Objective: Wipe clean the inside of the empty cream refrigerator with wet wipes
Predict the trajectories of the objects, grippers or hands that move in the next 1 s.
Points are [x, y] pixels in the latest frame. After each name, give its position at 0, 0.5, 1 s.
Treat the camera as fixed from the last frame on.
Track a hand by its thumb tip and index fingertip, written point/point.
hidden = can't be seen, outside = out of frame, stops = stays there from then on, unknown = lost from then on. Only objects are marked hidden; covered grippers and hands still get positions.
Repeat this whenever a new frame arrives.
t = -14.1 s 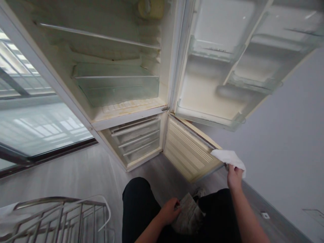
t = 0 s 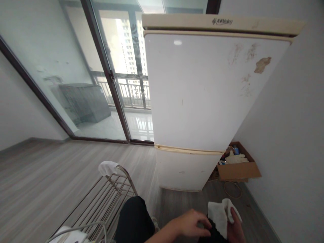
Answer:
left hand: [210, 236]/[212, 229] [161, 140]/[153, 134] [160, 130]/[158, 133]

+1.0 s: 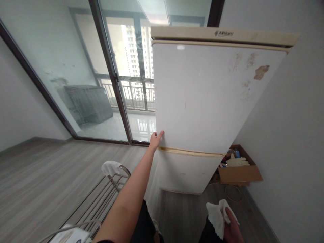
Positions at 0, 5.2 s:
white wet wipe: [219, 216] [200, 110]
upper refrigerator door: [208, 98] [265, 120]
left hand: [163, 131]/[160, 134] [163, 117]/[156, 112]
right hand: [223, 209]/[219, 210] [198, 108]/[196, 107]

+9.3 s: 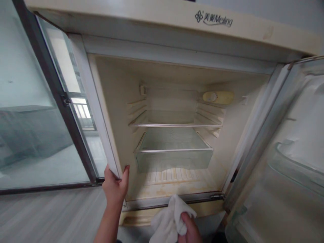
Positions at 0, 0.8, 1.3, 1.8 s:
white wet wipe: [171, 221] [161, 179] [140, 137] [129, 116]
left hand: [127, 167]/[113, 161] [129, 173]/[110, 164] [129, 162]/[102, 150] [125, 153]/[108, 144]
right hand: [181, 211]/[175, 215] [168, 175]/[167, 170] [141, 132]/[137, 130] [124, 93]/[123, 96]

